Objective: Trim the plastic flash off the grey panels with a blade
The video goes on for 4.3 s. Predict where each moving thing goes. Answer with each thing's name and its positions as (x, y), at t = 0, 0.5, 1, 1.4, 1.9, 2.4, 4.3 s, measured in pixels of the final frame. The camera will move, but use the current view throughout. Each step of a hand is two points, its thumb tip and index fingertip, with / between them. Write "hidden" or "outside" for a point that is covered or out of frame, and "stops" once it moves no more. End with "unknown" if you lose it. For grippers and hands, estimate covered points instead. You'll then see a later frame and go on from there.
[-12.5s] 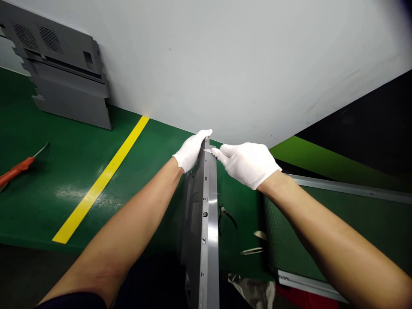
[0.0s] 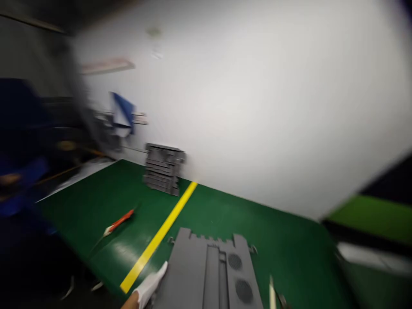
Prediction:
small dark-handled cutting pliers: (283, 300) (297, 303) outside outside outside outside outside

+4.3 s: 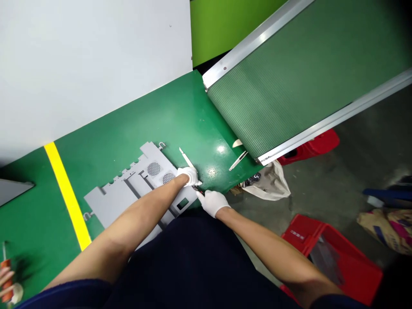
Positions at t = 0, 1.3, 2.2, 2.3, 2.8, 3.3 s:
small dark-handled cutting pliers: (199, 191) (164, 156) stops
left hand: (207, 182)/(196, 182) (132, 149)/(134, 144) (150, 133)/(151, 135) (164, 139)/(160, 141) (169, 148)/(160, 149) (169, 150)/(160, 150)
right hand: (198, 193)/(207, 198) (162, 155)/(172, 164) unknown

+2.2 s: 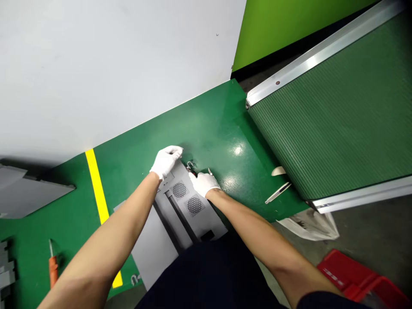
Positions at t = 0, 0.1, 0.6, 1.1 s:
left hand: (183, 153)/(183, 153) (196, 158)/(191, 159) (200, 167)/(189, 167) (199, 168)/(190, 167)

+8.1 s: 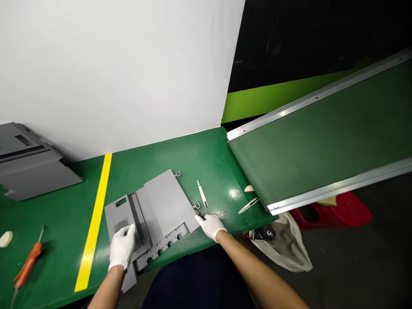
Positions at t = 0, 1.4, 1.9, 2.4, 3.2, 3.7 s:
small dark-handled cutting pliers: (200, 215) (201, 215) (207, 218) (183, 190) (180, 182) (178, 182)
left hand: (133, 225)/(134, 229) (204, 209)/(199, 208) (198, 186)/(194, 192) (152, 184)/(154, 182) (146, 192)/(147, 191) (146, 190)/(147, 188)
right hand: (196, 216)/(203, 224) (198, 213)/(205, 223) (206, 215)/(211, 227) (183, 188)/(187, 201) (177, 181)/(183, 193) (177, 181)/(183, 194)

